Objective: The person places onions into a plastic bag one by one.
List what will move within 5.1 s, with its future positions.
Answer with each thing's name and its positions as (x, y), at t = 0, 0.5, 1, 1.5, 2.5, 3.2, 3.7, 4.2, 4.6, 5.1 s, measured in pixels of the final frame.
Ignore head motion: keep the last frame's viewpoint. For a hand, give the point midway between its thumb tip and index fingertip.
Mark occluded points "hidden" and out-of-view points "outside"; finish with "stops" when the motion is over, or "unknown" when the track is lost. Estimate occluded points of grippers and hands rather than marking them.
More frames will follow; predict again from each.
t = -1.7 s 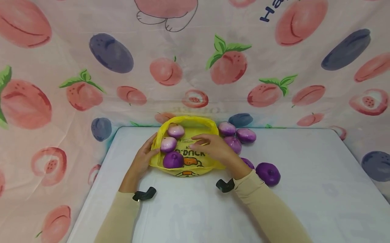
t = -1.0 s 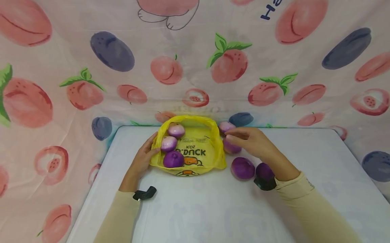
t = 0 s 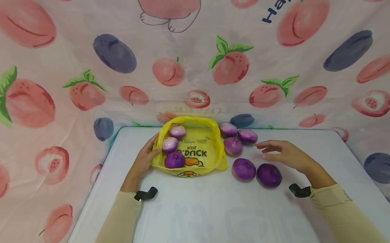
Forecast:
dark purple onion: (269, 175) (269, 175) (268, 175) (268, 172) (262, 163) (252, 154) (240, 149) (228, 142) (217, 139) (201, 140)
right hand: (260, 151) (266, 166) (266, 169) (267, 166) (263, 157) (253, 148) (240, 143) (226, 135) (214, 132) (199, 133)

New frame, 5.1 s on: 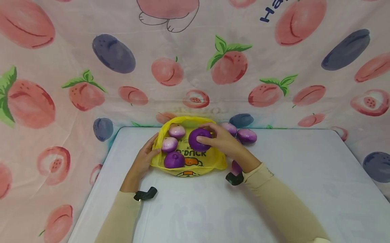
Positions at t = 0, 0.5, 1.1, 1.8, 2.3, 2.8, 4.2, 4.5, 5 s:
dark purple onion: (200, 140) (191, 140) (187, 142) (185, 145) stops
right hand: (198, 133) (188, 133) (185, 134) (183, 138) (184, 140) (184, 140) (194, 130) (199, 128) (213, 123)

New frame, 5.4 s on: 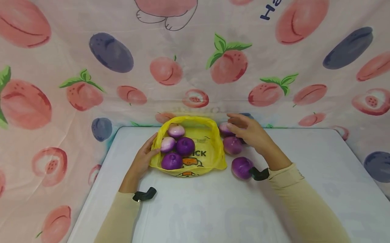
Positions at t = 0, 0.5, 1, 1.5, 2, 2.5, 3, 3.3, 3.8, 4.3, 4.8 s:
pale pink and purple onion: (247, 136) (247, 136) (247, 136) (246, 136) (247, 135) (249, 135) (246, 133) (242, 132) (233, 133) (225, 136) (213, 137)
right hand: (228, 121) (244, 121) (251, 125) (249, 129) (247, 131) (249, 130) (248, 127) (244, 126) (235, 128) (226, 130) (214, 131)

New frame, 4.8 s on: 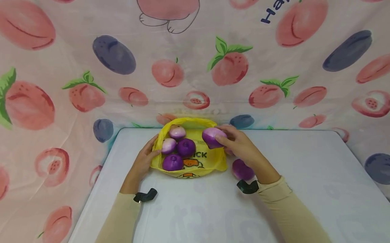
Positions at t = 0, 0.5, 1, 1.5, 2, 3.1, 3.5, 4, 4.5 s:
pale pink and purple onion: (215, 138) (204, 143) (197, 148) (192, 152) (190, 156) (191, 159) (191, 159) (192, 159) (197, 160)
right hand: (215, 132) (205, 137) (197, 142) (191, 148) (189, 151) (189, 155) (189, 155) (190, 155) (196, 151)

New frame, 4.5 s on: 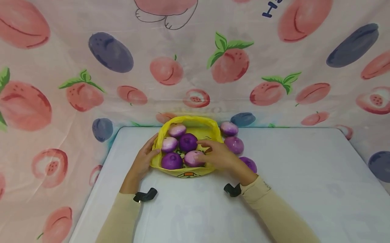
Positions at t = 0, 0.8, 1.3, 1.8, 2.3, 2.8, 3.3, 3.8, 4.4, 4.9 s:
bright purple onion: (249, 164) (249, 164) (244, 170) (245, 168) (245, 166) (246, 166) (247, 166) (236, 160) (219, 151) (207, 146)
right hand: (197, 150) (237, 146) (243, 158) (246, 164) (245, 163) unknown

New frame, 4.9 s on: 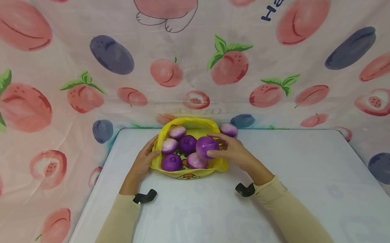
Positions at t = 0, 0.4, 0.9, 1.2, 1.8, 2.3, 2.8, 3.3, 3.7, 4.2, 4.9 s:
bright purple onion: (207, 148) (201, 145) (192, 144) (186, 145) (187, 144) (188, 149) stops
right hand: (208, 143) (202, 141) (192, 139) (186, 141) (186, 142) (188, 144) (188, 144) (193, 138) (206, 135) (230, 134) (234, 144)

